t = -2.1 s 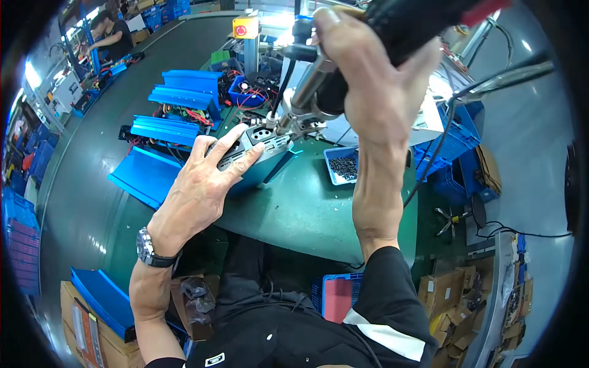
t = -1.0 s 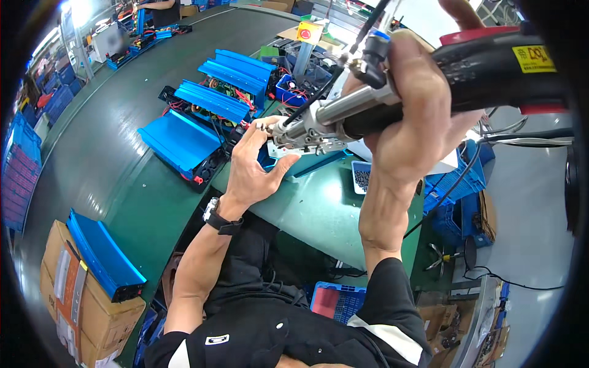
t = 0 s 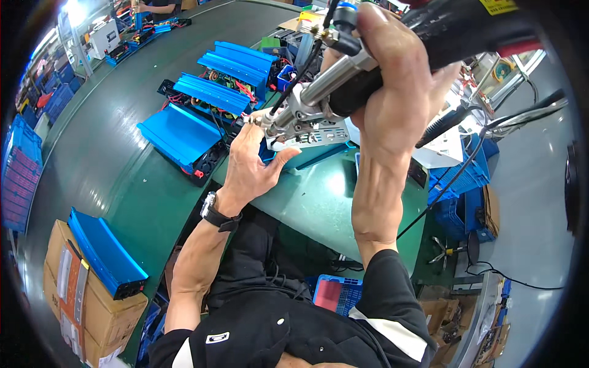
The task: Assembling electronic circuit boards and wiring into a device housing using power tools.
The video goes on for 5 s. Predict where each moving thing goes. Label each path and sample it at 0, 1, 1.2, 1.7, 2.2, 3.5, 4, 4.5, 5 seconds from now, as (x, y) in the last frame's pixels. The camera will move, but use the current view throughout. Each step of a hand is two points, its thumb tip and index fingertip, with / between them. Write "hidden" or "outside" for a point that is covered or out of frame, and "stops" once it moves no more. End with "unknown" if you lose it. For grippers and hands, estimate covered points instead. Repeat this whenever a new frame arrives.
black and red auto-feed power screwdriver: (405, 57) (447, 122) (423, 105) (399, 83) (372, 61) stops
blue inverter housing with fitted end panels: (299, 145) (312, 161) (308, 172) (293, 198) (264, 200) (127, 243) stops
blue inverter housing with circuit board: (181, 138) (181, 138) (181, 138) (181, 138) (181, 138) (181, 138) (182, 138) (174, 150) (142, 126)
left hand: (299, 152)/(279, 123) (297, 173)/(281, 133) (293, 188)/(274, 145) (299, 236)/(288, 206) (220, 273)/(202, 263) (169, 158)/(181, 140) (159, 153)/(166, 146) (155, 127)/(156, 124) (122, 93)/(118, 86)
right hand: (351, 10)/outside (428, 109)/(438, 103) (414, 137)/(425, 130) (319, 185)/(307, 186) (278, 191)/(277, 188) (278, 184)/(278, 185) (289, 188)/(289, 182) (291, 185)/(290, 182) (286, 185)/(291, 183)

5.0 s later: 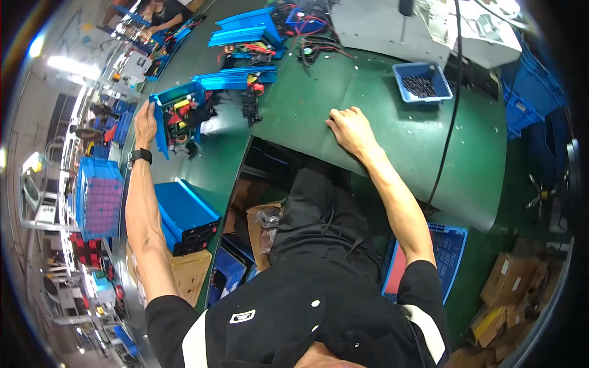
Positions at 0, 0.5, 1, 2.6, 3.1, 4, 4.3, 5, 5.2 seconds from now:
blue inverter housing with circuit board: (179, 118) (200, 110) (303, 112) (307, 102) (297, 105) (292, 108) (304, 104) (312, 107) (310, 109)
black socket panel with red switch: hidden (224, 184) (300, 186) hidden hidden hidden hidden hidden hidden
left hand: (152, 104)/(149, 99) (157, 71)/(167, 79) (284, 54)/(295, 61) (321, 118)/(277, 70) (311, 136)/(270, 75) (364, 121)/(328, 92) (372, 120)/(329, 93) (374, 107)/(330, 88) (373, 109)/(329, 89)
right hand: (327, 122)/(333, 120) (249, 108)/(257, 56) (338, 57)/(328, 36) (355, 83)/(321, 63) (337, 97)/(308, 75) outside outside unknown

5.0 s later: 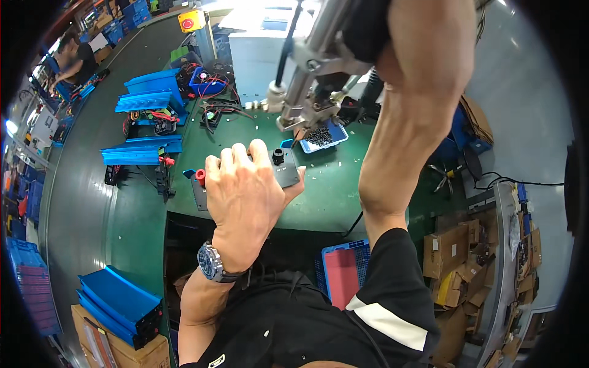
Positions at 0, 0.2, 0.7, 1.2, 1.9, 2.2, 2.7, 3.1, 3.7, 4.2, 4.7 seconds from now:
black and red auto-feed power screwdriver: (354, 32) (325, 37) (272, 54) outside (108, 102) (123, 84) (151, 79) (114, 113) (279, 35) (265, 40) (265, 40)
blue inverter housing with circuit board: (247, 182) (244, 184) (234, 187) (234, 185) (241, 191) (240, 192) (239, 191) (235, 195) (246, 175) (230, 159) (242, 194)
black socket panel with red switch: hidden hidden hidden hidden hidden hidden hidden hidden hidden (241, 236) (259, 273)
left hand: (292, 169)/(253, 160) (291, 170)/(252, 160) (292, 170)/(247, 162) (303, 170)/(261, 160) (296, 179)/(263, 165) (272, 167)/(257, 154) (275, 172)/(251, 149) (269, 170)/(253, 156) (293, 147)/(244, 124) (204, 114)/(193, 92) (226, 245)/(232, 234)

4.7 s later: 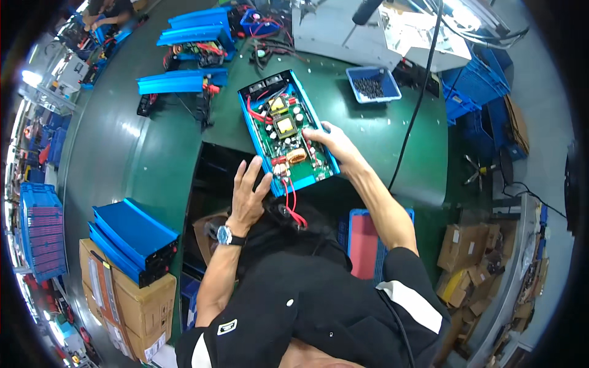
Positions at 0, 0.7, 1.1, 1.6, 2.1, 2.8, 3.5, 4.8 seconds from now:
left hand: (261, 185)/(272, 171) (276, 183)/(298, 162) (295, 152)/(303, 131) (322, 161)/(332, 155) (328, 159)/(332, 156) (321, 155)/(331, 151) (321, 154)/(333, 152) (327, 152)/(337, 151)
right hand: (305, 132)/(304, 129) (340, 130)/(340, 127) (314, 150)/(315, 135) (325, 165)/(324, 164) (330, 161)/(326, 161) (328, 160)/(324, 161) (326, 159)/(323, 161) (328, 154)/(322, 159)

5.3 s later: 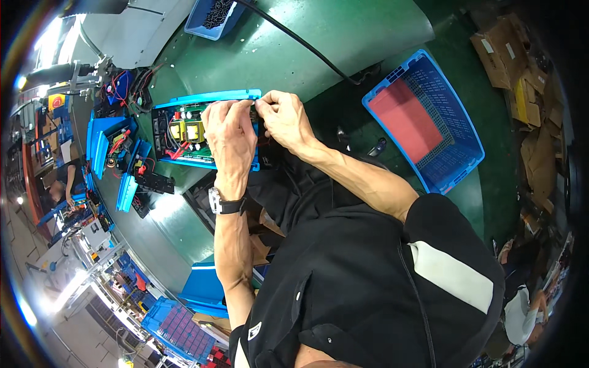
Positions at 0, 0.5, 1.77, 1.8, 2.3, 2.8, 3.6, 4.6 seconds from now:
blue inverter housing with circuit board: (206, 130) (206, 130) (206, 130) (206, 130) (206, 130) (200, 136) (140, 185) (136, 152)
black socket panel with red switch: hidden hidden (281, 149) (279, 149) (296, 128) (243, 110) (94, 146) (76, 150)
left hand: (247, 107)/(250, 99) (246, 110)/(249, 100) (263, 160)/(237, 150) (261, 161)/(237, 152) (258, 174)/(232, 170) (260, 149)/(230, 154) (148, 198)/(115, 208) (123, 177)/(115, 173)
right hand: (257, 101)/(259, 109) (254, 101)/(257, 109) (290, 130)/(280, 140) (292, 133)/(282, 141) (287, 162)/(279, 120) (243, 93)/(241, 111) (86, 130)/(98, 141) (73, 141)/(84, 139)

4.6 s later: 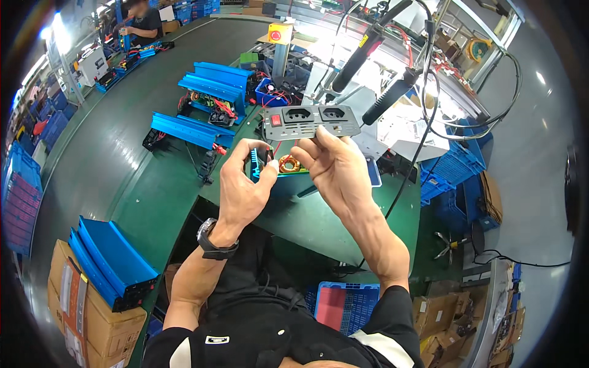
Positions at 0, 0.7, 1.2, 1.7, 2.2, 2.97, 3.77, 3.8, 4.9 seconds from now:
black socket panel with red switch: (310, 121) (307, 151) (323, 167) (315, 146) (290, 124) (299, 136) (297, 144) (297, 144) (306, 145)
left hand: (270, 162)/(265, 149) (278, 169)/(273, 157) (277, 144)/(268, 146) (277, 140)/(272, 137) (274, 156)/(266, 153) (283, 155)/(283, 145) (281, 160)/(279, 146) (280, 159)/(279, 146) (303, 190)/(280, 131)
right hand: (324, 125)/(321, 134) (318, 153)/(297, 159) (335, 187)/(357, 133) (328, 164)/(338, 123) (287, 151)/(314, 113) (304, 161)/(318, 116) (298, 171)/(315, 124) (298, 171)/(315, 124) (310, 168)/(319, 125)

